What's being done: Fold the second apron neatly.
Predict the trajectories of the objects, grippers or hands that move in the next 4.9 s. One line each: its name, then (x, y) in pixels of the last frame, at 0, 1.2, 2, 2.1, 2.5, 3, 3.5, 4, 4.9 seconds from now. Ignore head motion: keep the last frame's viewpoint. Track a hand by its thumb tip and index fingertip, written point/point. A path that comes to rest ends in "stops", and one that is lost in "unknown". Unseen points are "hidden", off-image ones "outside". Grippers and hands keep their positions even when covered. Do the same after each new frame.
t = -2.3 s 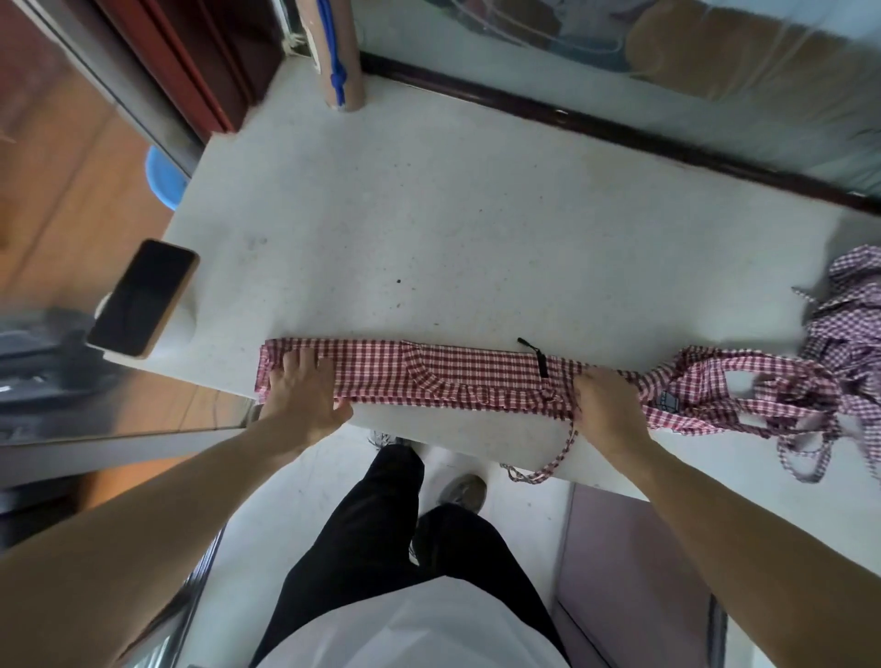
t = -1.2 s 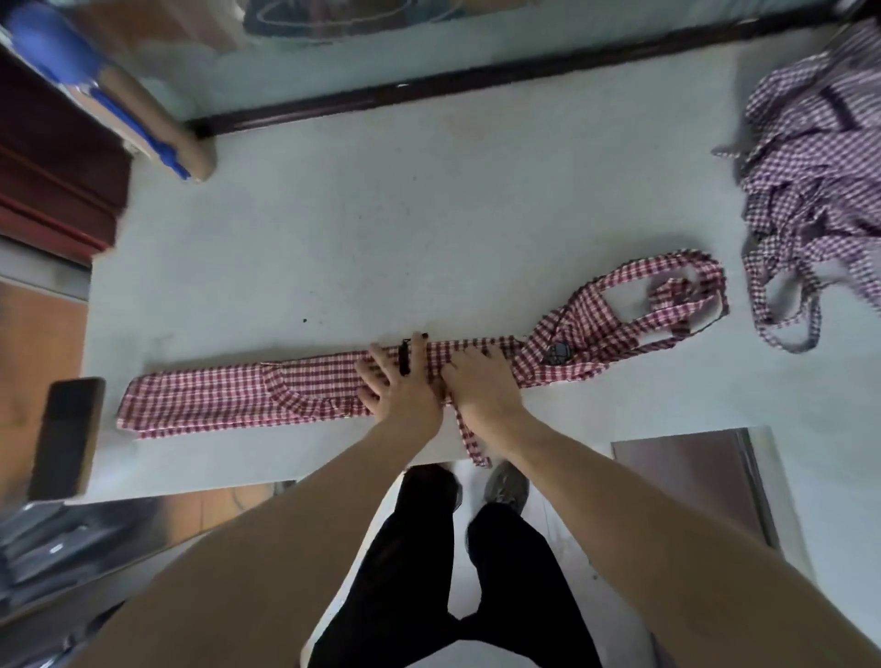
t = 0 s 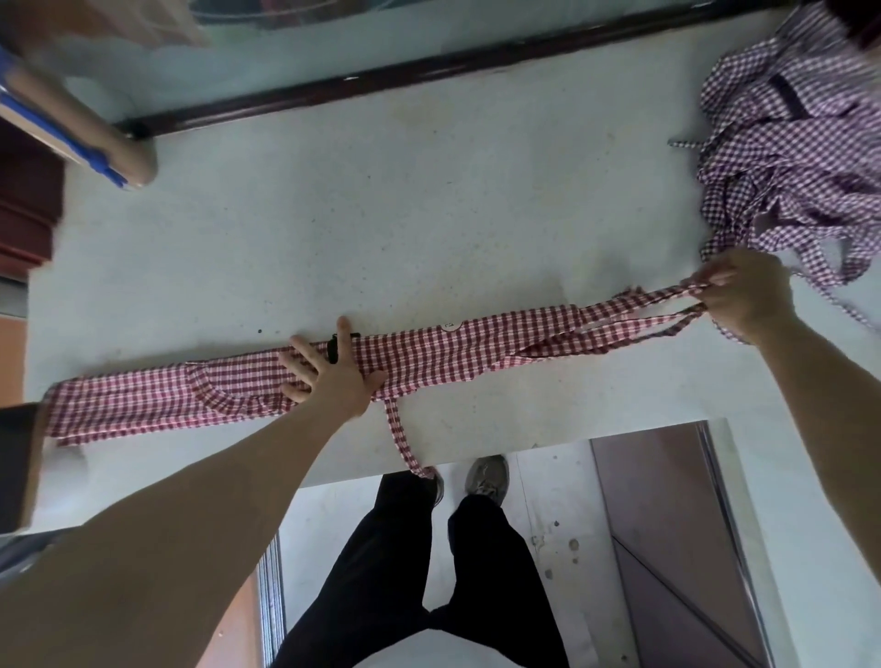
red and white checkered apron: (374, 364) (382, 364) (373, 365) (381, 363) (381, 362) (388, 360) (398, 356) (395, 358) (388, 363)
left hand: (385, 369)/(341, 319) (384, 371)/(342, 319) (437, 352)/(430, 282) (529, 336)/(528, 305) (551, 325)/(538, 312) (546, 331)/(536, 306) (547, 333)/(536, 306) (557, 334)/(532, 308) (569, 357)/(570, 332)
right hand: (695, 296)/(697, 285) (428, 358)/(425, 320) (579, 317)/(577, 280) (578, 317)/(578, 280) (648, 306)/(653, 295) (677, 294)/(678, 265) (692, 275)/(657, 238) (679, 306)/(661, 262) (637, 303)/(662, 300)

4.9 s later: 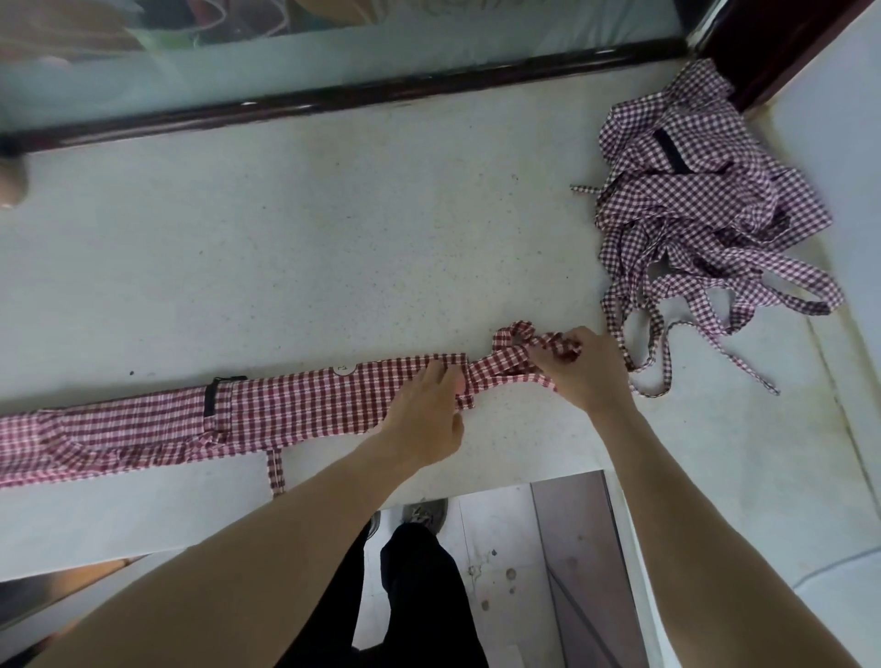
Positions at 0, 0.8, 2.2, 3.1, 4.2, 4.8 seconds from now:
red and white checkered apron: (259, 415) (230, 417) (220, 420) (224, 420) (242, 418) (248, 416)
left hand: (459, 406)/(462, 379) (431, 366)/(430, 364) (382, 378)/(376, 335) (364, 376)/(362, 373) (397, 408)/(386, 359) (369, 404)/(387, 353)
right hand: (528, 350)/(557, 345) (470, 361)/(487, 302) (370, 392)/(399, 369) (400, 401)/(409, 357) (434, 397)/(436, 361) (453, 395)/(443, 359)

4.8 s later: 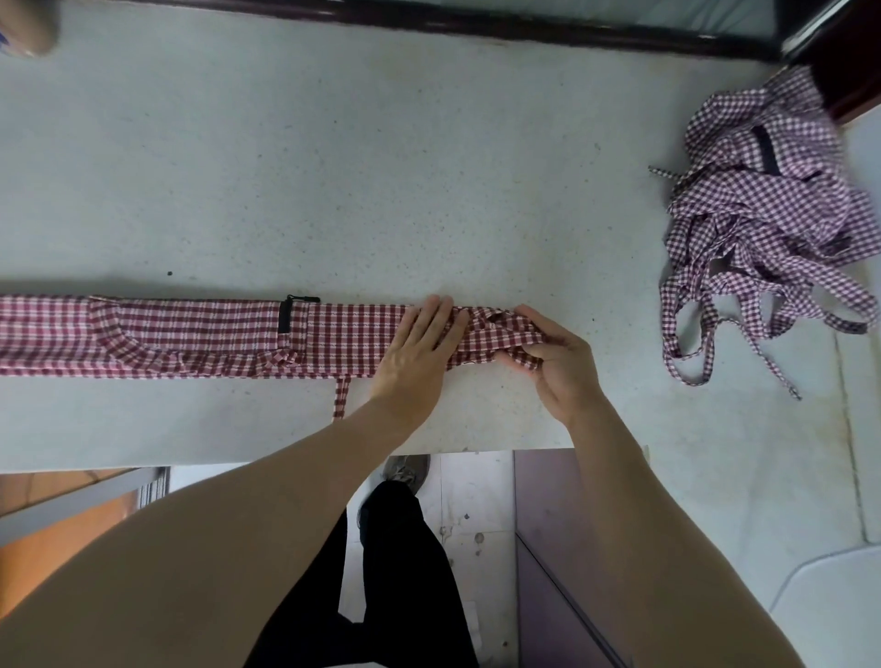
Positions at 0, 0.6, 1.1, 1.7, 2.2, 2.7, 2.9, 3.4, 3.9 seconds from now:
red and white checkered apron: (303, 340) (305, 340) (301, 340) (219, 338) (173, 340) (191, 339) (184, 338) (186, 337) (174, 373)
left hand: (425, 349)/(457, 300) (454, 339)/(454, 309) (445, 337)/(448, 334) (399, 345)/(395, 322) (365, 346)/(352, 343) (326, 316)/(316, 300) (305, 310)/(305, 299) (310, 322)/(303, 286) (300, 350)/(290, 327)
right hand: (515, 354)/(512, 316) (508, 326)/(509, 314) (487, 326)/(481, 315) (367, 309)/(364, 292) (342, 314)/(332, 305) (374, 335)/(412, 319) (384, 321)/(411, 321) (381, 327)/(409, 322) (362, 370)/(379, 344)

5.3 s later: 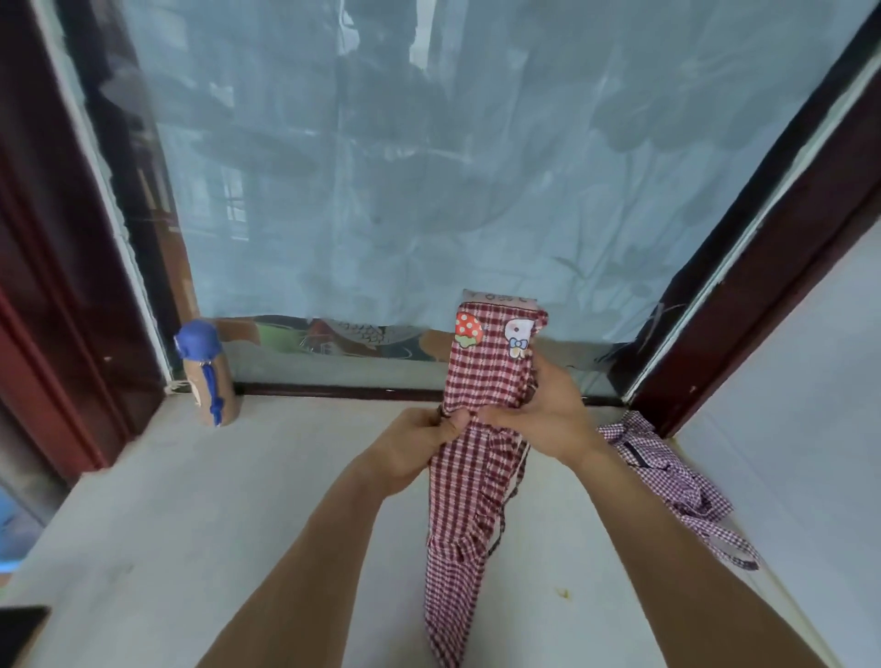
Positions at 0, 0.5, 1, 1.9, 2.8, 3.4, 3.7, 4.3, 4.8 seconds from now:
red and white checkered apron: (476, 448) (459, 494) (447, 495) (498, 470) (510, 494) (493, 532) (496, 538) (487, 564) (483, 481)
left hand: (474, 412)/(474, 425) (435, 389)/(476, 432) (462, 439)/(463, 433) (476, 404)/(485, 406) (504, 541)/(493, 539) (481, 507)/(495, 512) (490, 473)/(514, 499) (492, 490)/(508, 524) (481, 491)/(487, 472)
right hand: (477, 414)/(493, 365) (492, 422)/(486, 416) (520, 469)/(506, 455) (510, 411)/(493, 408) (525, 441)/(551, 411) (564, 514)/(537, 503) (548, 513)/(539, 501) (537, 554)/(531, 538) (552, 538)/(548, 530)

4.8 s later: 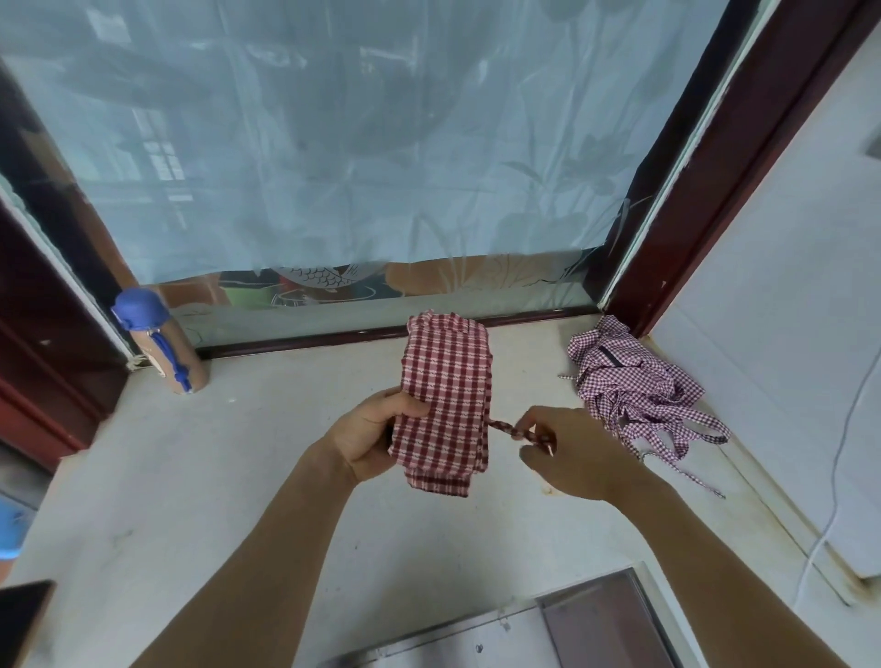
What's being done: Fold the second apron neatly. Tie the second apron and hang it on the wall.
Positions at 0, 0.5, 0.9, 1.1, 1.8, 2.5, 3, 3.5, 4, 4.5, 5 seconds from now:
red and white checkered apron: (443, 402) (440, 391) (417, 397) (419, 391) (416, 397) (439, 410) (432, 440) (403, 517) (394, 518) (394, 524) (405, 509)
left hand: (437, 411)/(448, 393) (442, 372)/(451, 388) (425, 399)/(422, 389) (422, 393)/(436, 386) (406, 373)/(433, 379) (425, 380)/(444, 395) (430, 424)/(407, 421) (390, 495)/(407, 474) (393, 506)/(400, 517) (385, 501)/(393, 504) (408, 492)/(416, 492)
right hand: (517, 444)/(513, 437) (450, 418)/(451, 387) (502, 387)/(498, 381) (497, 395)/(496, 389) (471, 415)/(458, 393) (468, 417)/(457, 427) (436, 446)/(452, 438) (395, 510)/(418, 515) (437, 485)/(448, 493) (420, 499)/(422, 513) (416, 487)/(417, 490)

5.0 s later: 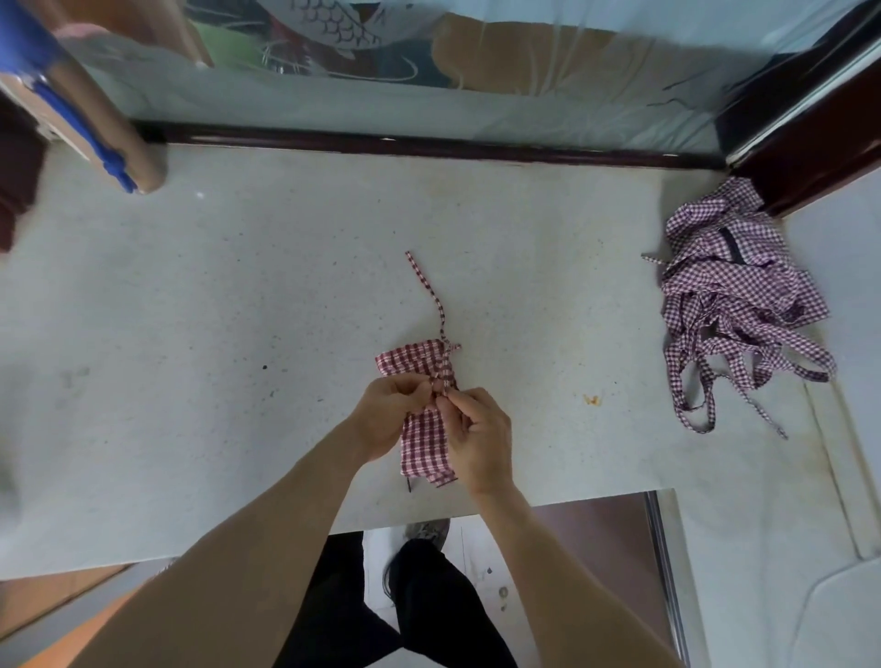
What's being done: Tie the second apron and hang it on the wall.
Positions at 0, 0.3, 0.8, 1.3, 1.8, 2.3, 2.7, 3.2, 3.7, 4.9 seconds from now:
red and white checkered apron: (424, 413) (438, 429) (447, 428) (445, 428) (448, 431) (448, 432) (445, 431) (444, 428) (456, 425) (465, 419)
left hand: (431, 392)/(440, 394) (445, 408)/(454, 394) (456, 408)/(436, 407) (417, 402)/(407, 402) (456, 421)/(448, 413) (449, 414)/(441, 430) (439, 419)/(435, 438) (438, 414)/(413, 405) (388, 404)/(377, 428) (412, 407)/(407, 429)
right hand: (443, 393)/(442, 391) (446, 401)/(441, 415) (460, 399)/(465, 429) (451, 393)/(458, 422) (455, 395)/(454, 426) (453, 410)/(464, 413) (439, 435)/(454, 418) (460, 420)/(477, 435) (516, 406)/(552, 431) (516, 413)/(522, 422)

